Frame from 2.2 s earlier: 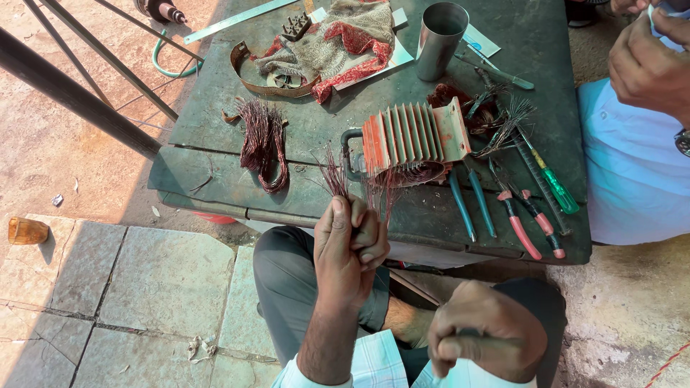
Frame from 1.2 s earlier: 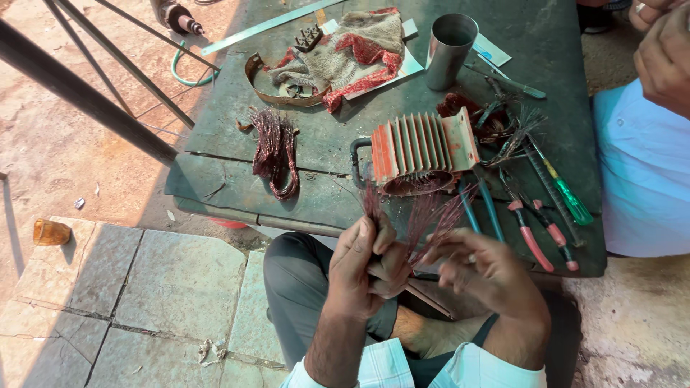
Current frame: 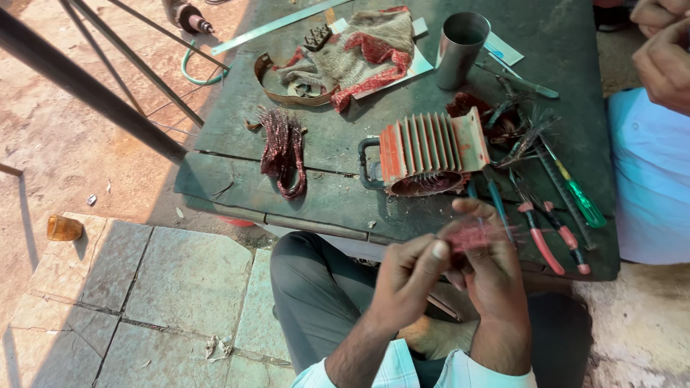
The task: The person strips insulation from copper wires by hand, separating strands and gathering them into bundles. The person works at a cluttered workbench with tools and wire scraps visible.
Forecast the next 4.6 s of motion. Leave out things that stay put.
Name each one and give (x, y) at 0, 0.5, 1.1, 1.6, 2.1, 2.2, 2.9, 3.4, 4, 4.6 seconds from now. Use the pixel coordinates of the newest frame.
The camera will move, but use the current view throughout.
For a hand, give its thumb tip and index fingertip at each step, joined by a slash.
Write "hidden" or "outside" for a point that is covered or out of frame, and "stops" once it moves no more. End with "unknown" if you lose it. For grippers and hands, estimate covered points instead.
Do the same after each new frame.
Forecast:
bundle of cut copper wire strands: (461, 241) (349, 214) (348, 214) (351, 209) (389, 211) (376, 209) (365, 212) (328, 215) (350, 204) (352, 203)
left hand: (436, 244)/(444, 266) (330, 224)/(349, 248) (329, 222)/(347, 245) (335, 218)/(353, 239) (376, 219)/(400, 228) (370, 217)/(390, 228) (346, 211)/(367, 223) (310, 228)/(335, 239) (337, 212)/(358, 228) (344, 209)/(362, 225)
right hand: (474, 232)/(459, 210) (411, 209)/(420, 194) (415, 192)/(415, 188) (470, 233)/(462, 230) (396, 244)/(399, 237) (397, 239)/(396, 234) (398, 237)/(414, 227) (393, 204)/(409, 190) (415, 190)/(417, 191) (466, 238)/(453, 232)

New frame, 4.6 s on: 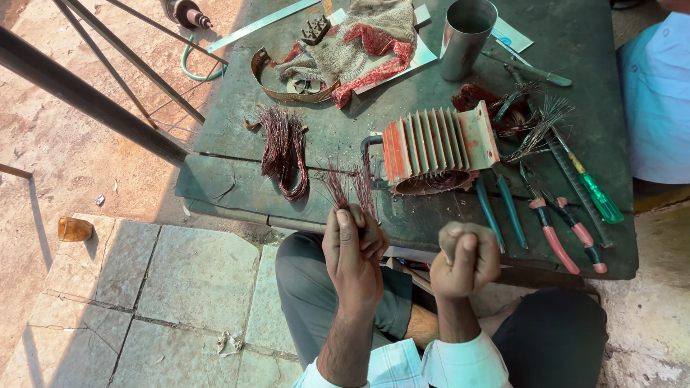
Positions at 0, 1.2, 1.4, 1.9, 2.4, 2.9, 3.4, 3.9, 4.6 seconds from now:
bundle of cut copper wire strands: (348, 205) (357, 205) (372, 206) (327, 216) (334, 208) (398, 127) (380, 130) (422, 202) (369, 210)
left hand: (340, 212)/(359, 227) (346, 210)/(365, 224) (351, 211)/(369, 228) (306, 232)/(332, 242) (317, 223)/(340, 237) (409, 139)/(411, 147) (384, 135)/(399, 152) (415, 204)/(428, 221) (362, 218)/(380, 225)
right hand: (470, 238)/(456, 232) (402, 236)/(400, 224) (400, 236)/(414, 215) (397, 191)/(414, 182) (418, 190)/(415, 188) (426, 210)/(416, 206) (523, 272)/(519, 259) (473, 255)/(485, 245) (558, 289)/outside

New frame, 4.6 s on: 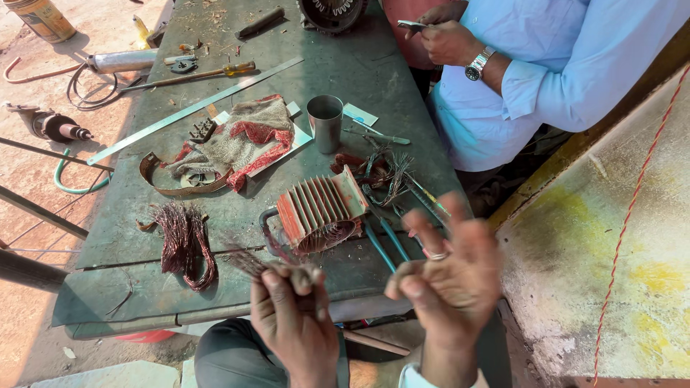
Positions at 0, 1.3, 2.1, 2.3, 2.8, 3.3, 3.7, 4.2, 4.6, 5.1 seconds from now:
bundle of cut copper wire strands: (275, 267) (291, 166) (269, 248) (238, 271) (327, 255) (306, 264) (302, 264) (303, 277) (285, 276) (280, 284)
left hand: (270, 276)/(287, 277) (313, 169)/(304, 179) (278, 257)/(291, 263) (241, 285)/(260, 286) (329, 262)/(351, 255) (301, 267)/(316, 265) (304, 272)/(321, 270) (277, 286)/(297, 283) (256, 287)/(273, 285) (243, 286)/(256, 287)
right hand: (411, 281)/(470, 221) (357, 267)/(360, 274) (536, 324)/(512, 319) (578, 340)/(561, 330) (350, 278)/(352, 266) (380, 285)/(385, 268) (373, 297)/(369, 260) (393, 260)/(383, 276) (360, 277)/(341, 264) (424, 231)/(407, 231)

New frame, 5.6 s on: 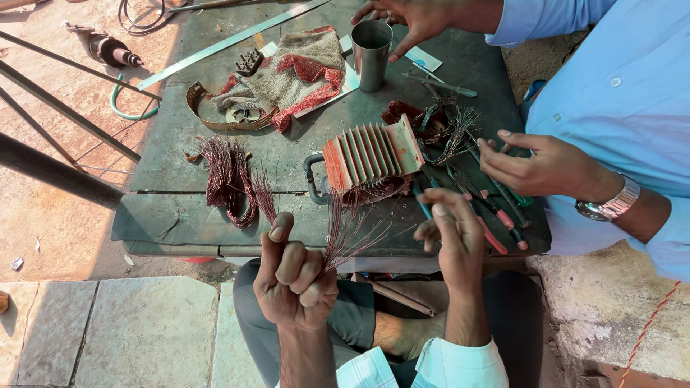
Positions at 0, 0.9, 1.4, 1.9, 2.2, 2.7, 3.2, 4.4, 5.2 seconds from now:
bundle of cut copper wire strands: (300, 242) (330, 129) (310, 144) (386, 181) (390, 180) (405, 214) (252, 182) (340, 122) (337, 120)
left hand: (260, 234)/(272, 241) (354, 134)/(346, 133) (329, 147)/(341, 145) (391, 186)/(416, 191) (379, 190)/(403, 196) (378, 218)/(395, 231) (252, 196)/(263, 190) (364, 122)/(358, 130) (363, 122)/(355, 131)
right hand: (438, 210)/(429, 200) (395, 225)/(384, 238) (451, 169)/(452, 170) (452, 192)/(432, 176) (437, 194)/(431, 175) (451, 205)/(452, 210) (378, 209)/(383, 197) (350, 210)/(350, 209) (395, 247)/(382, 253)

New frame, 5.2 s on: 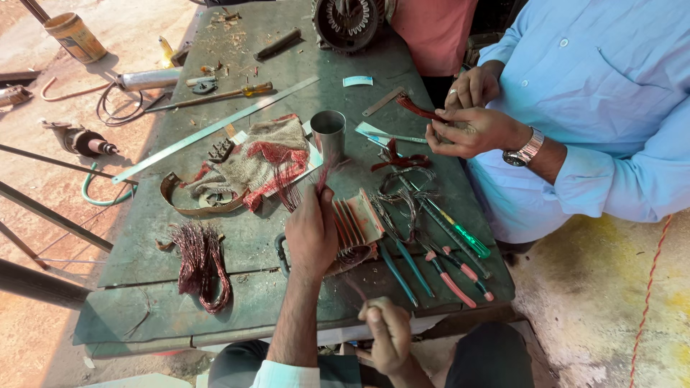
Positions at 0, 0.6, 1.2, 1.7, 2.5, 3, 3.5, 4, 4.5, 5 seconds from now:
bundle of cut copper wire strands: (304, 194) (355, 273) (350, 279) (318, 301) (304, 200) (305, 194) (307, 197) (310, 194) (317, 194) (302, 196)
red finned motor housing: (343, 231) (343, 231) (343, 231) (343, 231) (349, 230) (345, 223) (346, 227) (349, 223) (357, 222) (342, 223)
left hand: (329, 193)/(322, 202) (360, 278)/(375, 281) (357, 292)/(373, 290) (307, 307)/(325, 315) (328, 205)/(318, 198) (329, 204)/(323, 199) (331, 208)/(328, 198) (335, 204)/(332, 206) (338, 200)/(335, 201) (318, 197)/(317, 197)
right hand: (374, 309)/(362, 316) (389, 302)/(389, 292) (372, 311)/(374, 301) (368, 316)/(369, 299) (328, 276)/(332, 273) (323, 282)/(327, 276) (322, 296)/(330, 296) (334, 279)/(326, 293) (339, 263)/(325, 270) (370, 287)/(362, 305)

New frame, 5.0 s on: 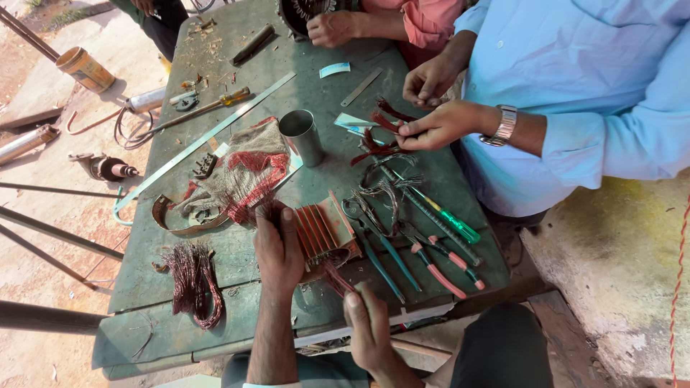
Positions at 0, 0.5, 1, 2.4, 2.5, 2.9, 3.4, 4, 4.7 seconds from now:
bundle of cut copper wire strands: (270, 213) (273, 282) (302, 302) (291, 344) (295, 348) (302, 347) (357, 329) (341, 332) (279, 338)
red finned motor housing: (317, 234) (308, 249) stops
left hand: (285, 213)/(286, 212) (289, 292)/(295, 283) (328, 315)/(323, 300) (306, 350)/(321, 351) (314, 359)/(329, 357) (310, 375)/(330, 372) (352, 336)/(366, 335) (330, 329)/(344, 338) (240, 326)/(262, 330)
right hand: (353, 295)/(349, 312) (378, 316)/(371, 285) (341, 320)/(339, 316) (342, 351)/(356, 328) (351, 345)/(369, 321) (360, 343)/(339, 325) (395, 300)/(381, 287) (413, 293)/(402, 323) (405, 305)/(365, 276)

